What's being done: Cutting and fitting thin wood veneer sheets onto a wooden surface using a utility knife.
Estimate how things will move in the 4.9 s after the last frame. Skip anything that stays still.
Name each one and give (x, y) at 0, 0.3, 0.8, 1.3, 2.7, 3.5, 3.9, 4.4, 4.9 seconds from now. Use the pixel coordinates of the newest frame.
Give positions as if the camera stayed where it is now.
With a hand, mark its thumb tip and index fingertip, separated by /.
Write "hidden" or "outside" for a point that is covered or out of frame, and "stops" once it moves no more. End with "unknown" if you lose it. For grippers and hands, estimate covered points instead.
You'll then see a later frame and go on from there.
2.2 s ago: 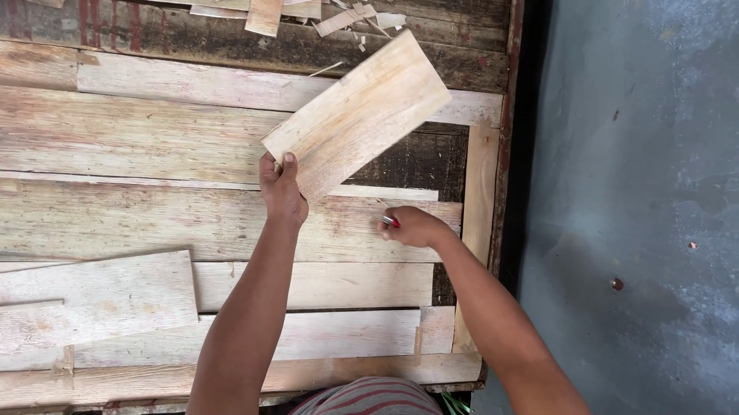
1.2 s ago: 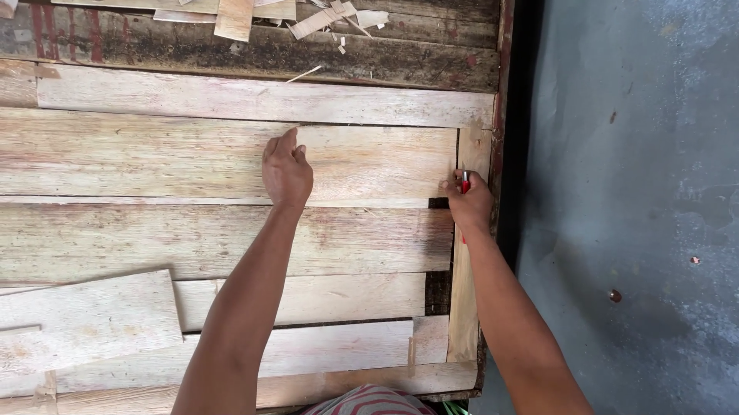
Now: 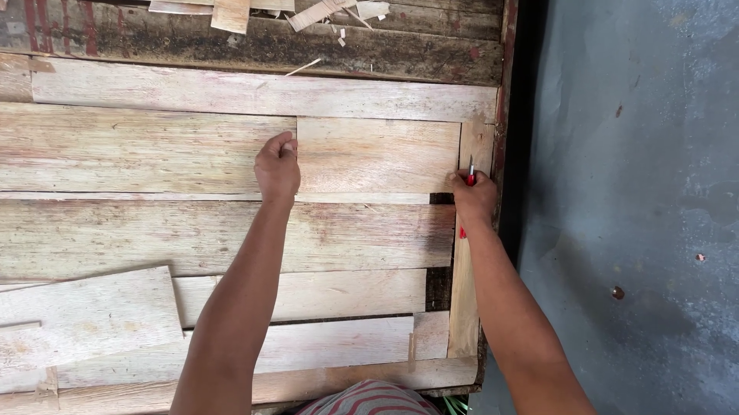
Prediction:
red utility knife: (470, 184) (472, 184) (473, 185) (473, 187) (408, 196) (424, 163) (397, 171) hidden hidden
left hand: (286, 147)/(290, 136) (289, 149)/(292, 137) (291, 157)/(294, 142) (345, 189)/(339, 160) (334, 232)/(315, 200) (338, 226)/(320, 198) stops
right hand: (453, 174)/(457, 173) (456, 173)/(459, 172) (455, 174)/(457, 173) (455, 179)/(459, 177) (402, 192)/(386, 180) (411, 160)/(415, 158) (391, 175)/(394, 168) (323, 190)/(329, 184) (324, 191)/(328, 186)

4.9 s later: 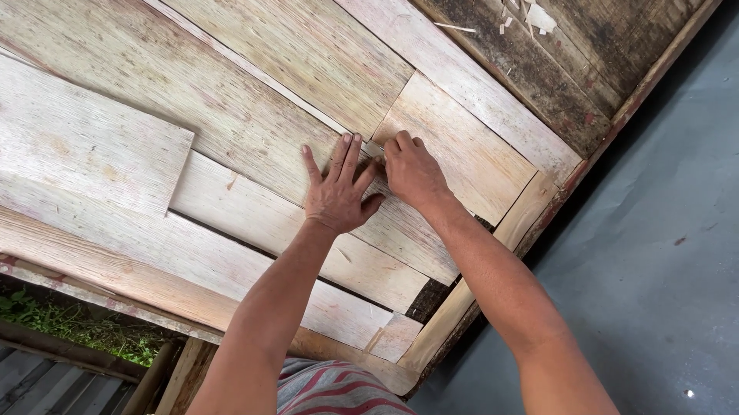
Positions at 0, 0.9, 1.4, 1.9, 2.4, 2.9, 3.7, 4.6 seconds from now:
left hand: (382, 198)/(378, 158) (381, 190)/(375, 145) (380, 189)/(374, 146) (383, 185)/(374, 145) (382, 183)/(375, 146) (382, 185)/(376, 144) (387, 180)/(381, 139) (383, 176)/(378, 154)
right hand: (383, 157)/(389, 154) (388, 155)/(394, 154) (386, 157)/(389, 152) (386, 157)/(392, 151) (390, 159)/(396, 151) (395, 161)/(400, 154) (402, 166)/(407, 158) (446, 189)/(458, 190)

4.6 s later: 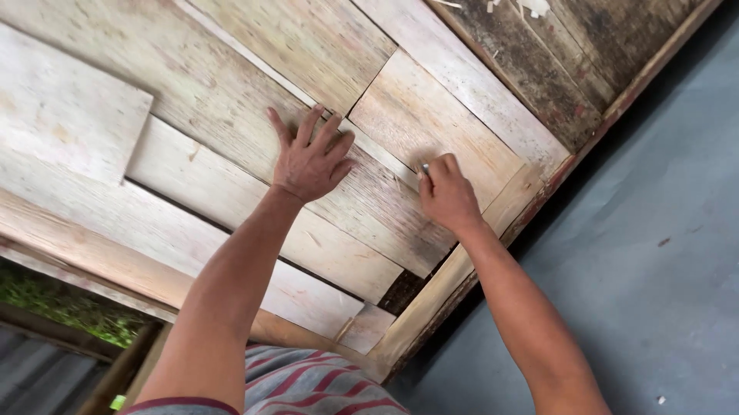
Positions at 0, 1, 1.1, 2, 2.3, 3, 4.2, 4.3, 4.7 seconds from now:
red utility knife: (425, 171) (466, 240) (465, 240) (401, 181) (370, 179) hidden (199, 291) (136, 277) outside
left hand: (355, 159)/(350, 136) (376, 168)/(388, 123) (377, 168)/(387, 122) (347, 176)/(338, 166) (340, 172)/(333, 170) (290, 242)/(283, 238) (175, 257)/(177, 236) (91, 242)/(110, 227) outside
right hand: (421, 177)/(433, 178) (472, 219)/(482, 216) (472, 219)/(481, 215) (392, 188)/(401, 193) (361, 185)/(371, 184) (307, 253)/(314, 253) (182, 273)/(194, 268) (119, 263)/(128, 262) outside

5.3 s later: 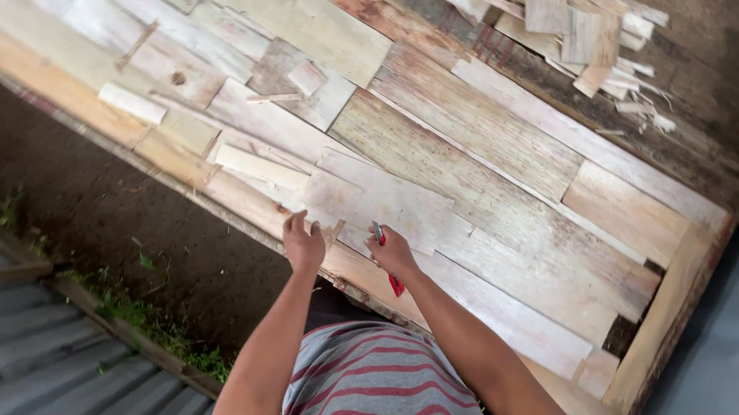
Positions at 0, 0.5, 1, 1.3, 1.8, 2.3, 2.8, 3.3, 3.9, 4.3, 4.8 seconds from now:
red utility knife: (386, 254) (319, 200) (336, 209) (348, 215) (317, 201) (368, 234) (448, 305) (521, 356) (524, 340) (542, 335) (578, 339)
narrow cream veneer strip: (262, 168) (252, 172) (234, 178) (244, 178) (252, 177) (315, 179) (406, 238) (473, 288) (488, 270) (507, 262) (534, 268)
left hand: (317, 227)/(307, 214) (276, 190)/(291, 166) (284, 183)/(287, 180) (288, 183)/(285, 185) (253, 163)/(251, 164) (311, 163)/(311, 166) (384, 215)/(370, 209) (421, 247)/(419, 234) (438, 227)/(440, 215) (453, 219)/(455, 209) (485, 246)/(480, 230)
right hand: (368, 241)/(371, 232) (304, 195)/(312, 185) (299, 189)/(304, 171) (298, 191)/(307, 188) (311, 204)/(316, 204) (376, 201)/(378, 203) (474, 282)/(469, 287) (549, 335)/(547, 336) (545, 320)/(551, 319) (562, 313)/(567, 313) (595, 312)/(597, 310)

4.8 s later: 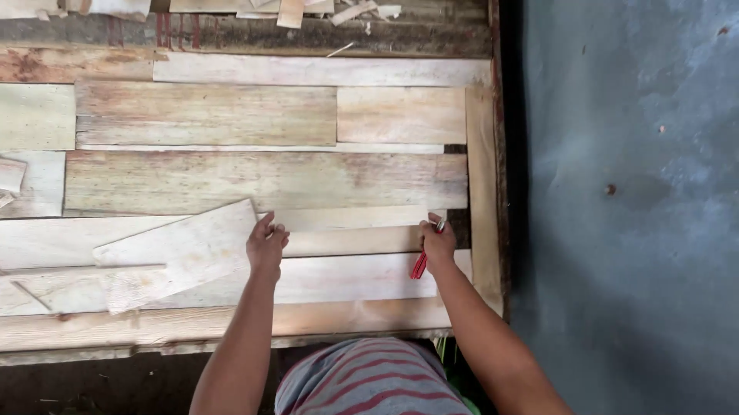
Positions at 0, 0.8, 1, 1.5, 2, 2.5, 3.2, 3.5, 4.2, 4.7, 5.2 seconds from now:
red utility knife: (424, 255) (453, 214) (451, 209) (453, 213) (432, 169) (327, 32) outside outside (314, 8) (333, 35) (349, 58)
narrow cream veneer strip: (349, 217) (366, 195) (364, 190) (368, 193) (347, 197) (341, 195) stops
square whitish veneer piece with frayed edge: hidden hidden hidden hidden hidden hidden hidden outside outside (217, 37) (235, 15)
small tan veneer piece: (291, 13) (291, 13) (291, 13) (291, 13) (291, 13) (291, 13) (291, 13) (291, 13) (291, 13) (312, 32) (326, 21)
long yellowish veneer sheet: (233, 1) (233, 1) (233, 1) (233, 1) (233, 1) (233, 1) (233, 1) outside (254, 6) stops
left hand: (280, 228)/(271, 215) (294, 206)/(285, 203) (295, 201)/(287, 195) (298, 204)/(293, 196) (263, 192)/(260, 194) (253, 41)/(238, 15) (246, 22)/outside (240, 7)/outside (245, 13)/(241, 9) (229, 59)/(230, 59) (244, 39)/(245, 38)
right hand: (423, 223)/(428, 218) (434, 191)/(438, 187) (435, 189)/(439, 185) (440, 190)/(444, 187) (420, 172)/(427, 176) (280, 27)/(278, 15) outside outside outside (306, 31)/(336, 5) (342, 25)/(348, 25)

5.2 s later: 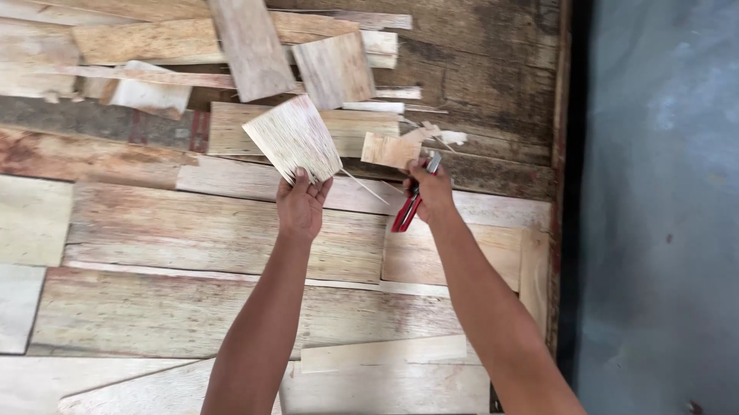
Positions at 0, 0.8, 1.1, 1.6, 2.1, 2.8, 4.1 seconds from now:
red utility knife: (413, 198) (394, 286) (409, 393) outside outside outside outside
square whitish veneer piece with frayed edge: (293, 141) (348, 248) (352, 313) (345, 366) (391, 407) outside outside
small tan veneer piece: (390, 150) (388, 222) (395, 328) (397, 392) (396, 397) (394, 404) (394, 404)
left hand: (299, 168)/(299, 164) (338, 279)/(341, 274) (342, 345)/(344, 340) (337, 399)/(338, 393) outside outside outside
right hand: (411, 162)/(417, 163) (404, 254)/(409, 254) (411, 356)/(418, 352) outside/(426, 411) outside outside outside

